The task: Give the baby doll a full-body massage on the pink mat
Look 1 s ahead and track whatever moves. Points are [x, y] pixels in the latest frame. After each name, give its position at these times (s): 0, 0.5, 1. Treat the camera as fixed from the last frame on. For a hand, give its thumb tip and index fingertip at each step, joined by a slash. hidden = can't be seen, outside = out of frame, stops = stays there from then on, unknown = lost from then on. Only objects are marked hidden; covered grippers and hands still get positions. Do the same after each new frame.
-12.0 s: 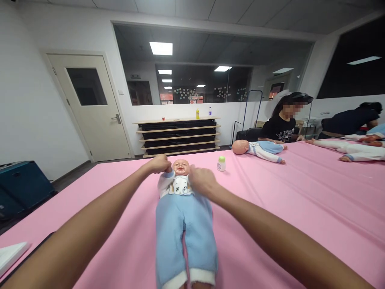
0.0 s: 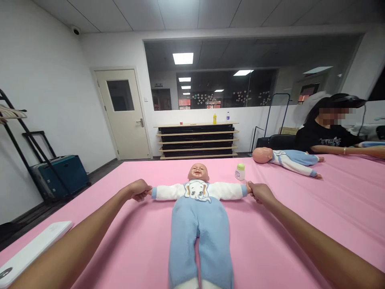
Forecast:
left hand: [156, 189]/[148, 191] [209, 171]/[205, 172] [169, 171]/[163, 172]

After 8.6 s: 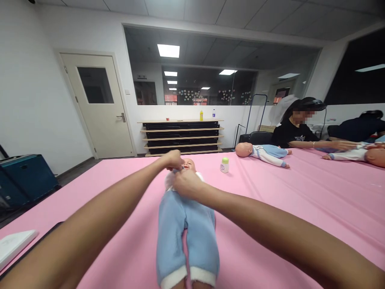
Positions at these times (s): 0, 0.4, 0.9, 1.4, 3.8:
left hand: [182, 166]/[178, 167] [138, 180]/[131, 184] [153, 164]/[145, 168] [178, 163]/[172, 166] [195, 174]/[194, 172]
right hand: [181, 183]/[180, 185] [231, 170]/[233, 177] [218, 159]/[221, 166] [188, 181]/[186, 181] [178, 190]/[177, 191]

